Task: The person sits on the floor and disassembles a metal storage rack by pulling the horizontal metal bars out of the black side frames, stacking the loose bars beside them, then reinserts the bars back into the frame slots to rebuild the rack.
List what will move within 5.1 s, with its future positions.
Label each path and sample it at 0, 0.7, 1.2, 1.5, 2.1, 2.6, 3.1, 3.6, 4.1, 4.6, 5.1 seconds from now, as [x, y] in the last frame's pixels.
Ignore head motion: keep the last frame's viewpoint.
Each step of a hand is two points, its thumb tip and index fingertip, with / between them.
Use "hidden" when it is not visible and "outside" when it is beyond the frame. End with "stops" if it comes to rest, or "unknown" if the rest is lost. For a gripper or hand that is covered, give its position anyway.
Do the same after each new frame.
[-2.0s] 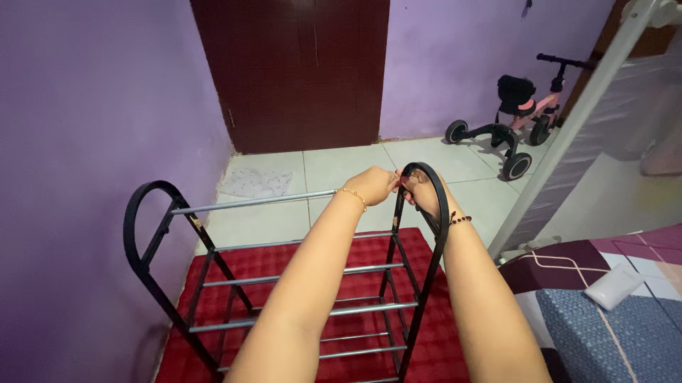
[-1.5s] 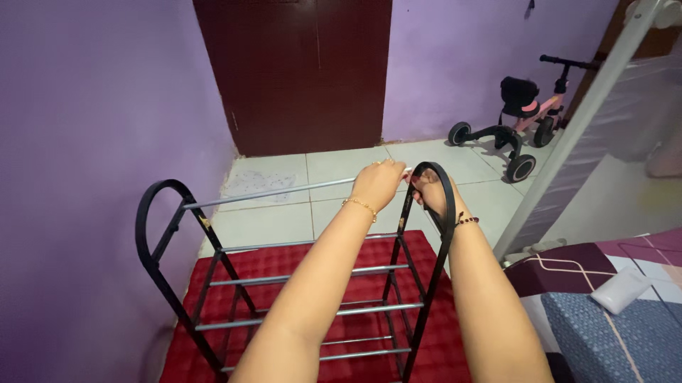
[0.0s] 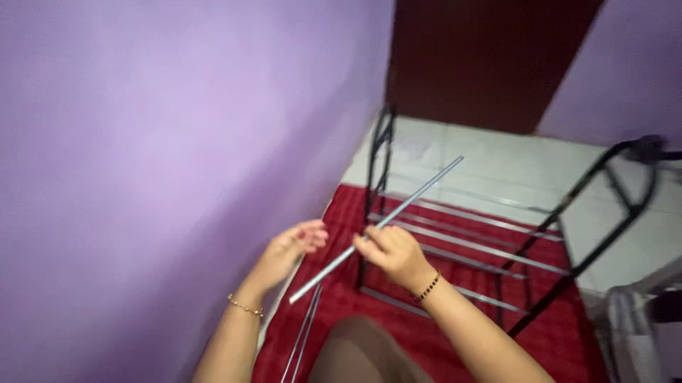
silver metal bar: [377, 229] [298, 332] [310, 337] [317, 321] [322, 304] [324, 293] hidden hidden hidden hidden hidden
left hand: [311, 235]/[327, 222] [304, 328]/[304, 321] [311, 342]/[311, 338] [315, 327]/[316, 324] [324, 310]/[318, 307] [320, 282]/[319, 281] [357, 220]/[356, 203] [363, 223]/[360, 212] stops
right hand: [369, 247]/[356, 239] [304, 352]/[288, 347] [316, 320]/[311, 325] [318, 310]/[313, 314] [338, 291]/[331, 294] [333, 282]/[331, 277] [377, 227]/[376, 216] [366, 225]/[369, 220] [367, 225]/[367, 217] [368, 225]/[371, 220] [376, 229]/[371, 216]

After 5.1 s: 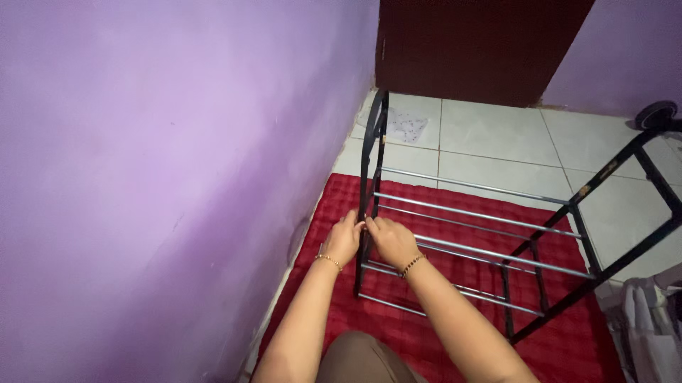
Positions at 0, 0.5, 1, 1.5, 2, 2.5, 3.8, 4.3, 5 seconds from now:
left hand: [360, 224]/[357, 216] [368, 227]/[364, 214] [366, 219]/[363, 220] [367, 219]/[363, 220] [345, 204]/[352, 198] [369, 201]/[369, 208] [435, 228]/[429, 208] [575, 282]/[563, 278] [572, 247]/[559, 250]
right hand: [374, 232]/[366, 218] [370, 229]/[373, 229] [374, 231]/[377, 231] [375, 235]/[375, 228] [386, 196]/[387, 189] [374, 201]/[373, 196] [498, 244]/[500, 235] [600, 279]/[593, 264] [611, 261]/[592, 251]

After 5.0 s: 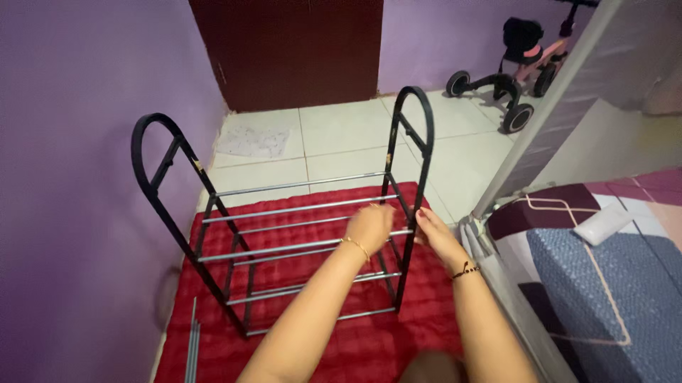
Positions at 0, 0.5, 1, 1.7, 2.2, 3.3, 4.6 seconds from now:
silver metal bar: [300, 209] [298, 213] [295, 211] [298, 200] [291, 207] [280, 258] [192, 363]
left hand: [391, 212]/[386, 218] [386, 204]/[383, 206] [386, 204]/[385, 208] [387, 203]/[386, 206] [386, 206]/[388, 207] [353, 330]/[356, 325] [188, 366]/[190, 355]
right hand: [421, 213]/[411, 209] [400, 198]/[397, 199] [398, 197]/[396, 200] [401, 198]/[399, 201] [401, 198]/[398, 202] [304, 257]/[297, 249] [195, 378]/[194, 380]

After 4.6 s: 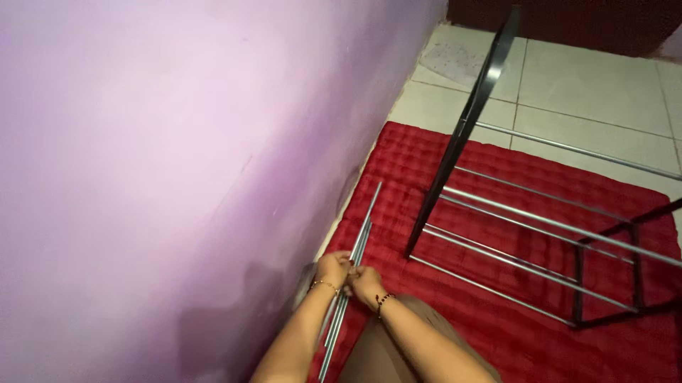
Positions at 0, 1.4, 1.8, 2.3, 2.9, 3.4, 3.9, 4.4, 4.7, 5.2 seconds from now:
silver metal bar: [565, 228] [565, 228] [565, 228] [561, 237] [560, 240] [568, 247] [565, 255] [567, 250] [560, 253] [568, 248]
left hand: [348, 262]/[350, 254] [358, 240]/[357, 230] [428, 199]/[421, 175] [413, 189]/[412, 172] [418, 191]/[421, 174] [415, 187]/[418, 175] [424, 183]/[422, 173] [424, 184]/[422, 176] [426, 193]/[427, 181] [420, 189]/[422, 183]
right hand: [348, 275]/[346, 275] [375, 240]/[377, 233] [444, 201]/[452, 186] [443, 204]/[435, 189] [436, 198]/[443, 200] [435, 199]/[443, 199] [442, 207]/[438, 194] [430, 194]/[439, 198] [429, 197]/[431, 210] [432, 199]/[448, 204]

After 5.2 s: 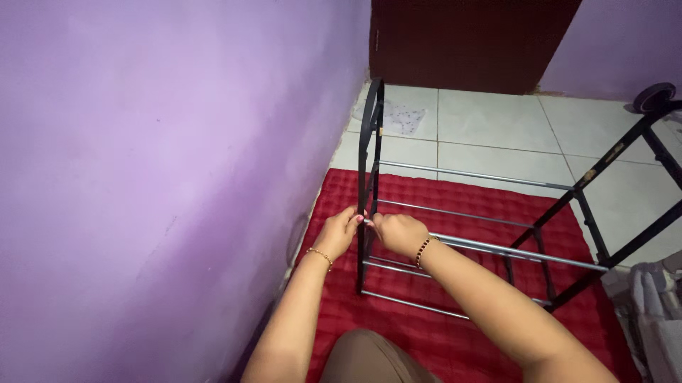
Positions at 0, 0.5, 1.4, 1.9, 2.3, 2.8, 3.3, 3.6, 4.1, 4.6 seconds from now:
silver metal bar: [485, 246] [482, 242] [487, 242] [486, 249] [485, 239] [488, 252] [482, 245] [478, 245] [476, 236] [477, 231]
right hand: [370, 226]/[385, 228] [369, 229]/[383, 226] [369, 223]/[379, 225] [371, 223]/[374, 236] [381, 226]/[381, 221] [382, 231]/[378, 218] [380, 230]/[377, 221] [375, 230]/[377, 226] stops

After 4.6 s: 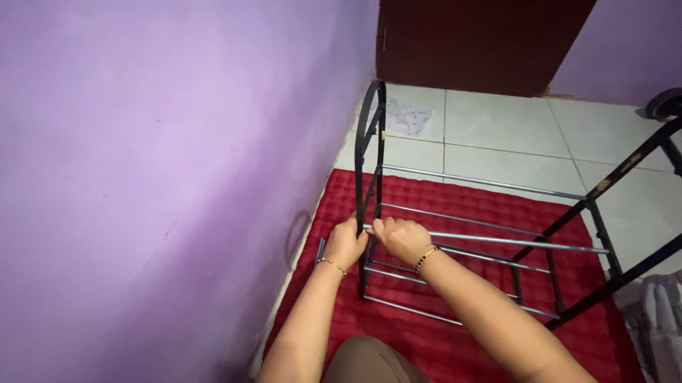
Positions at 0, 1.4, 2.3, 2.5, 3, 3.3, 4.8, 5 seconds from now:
silver metal bar: [485, 239] [483, 263] stops
left hand: [365, 232]/[362, 213] [365, 236]/[357, 206] [357, 217]/[355, 216] [358, 219]/[357, 218] [364, 189]/[361, 189] [381, 173]/[378, 166] [388, 205]/[383, 190] [510, 233]/[519, 212]
right hand: [370, 234]/[385, 231] [371, 229]/[371, 242] [368, 232]/[374, 231] [367, 232]/[373, 231] [398, 179]/[400, 173] [387, 172]/[390, 173] [475, 231]/[475, 214] [635, 270]/[646, 264]

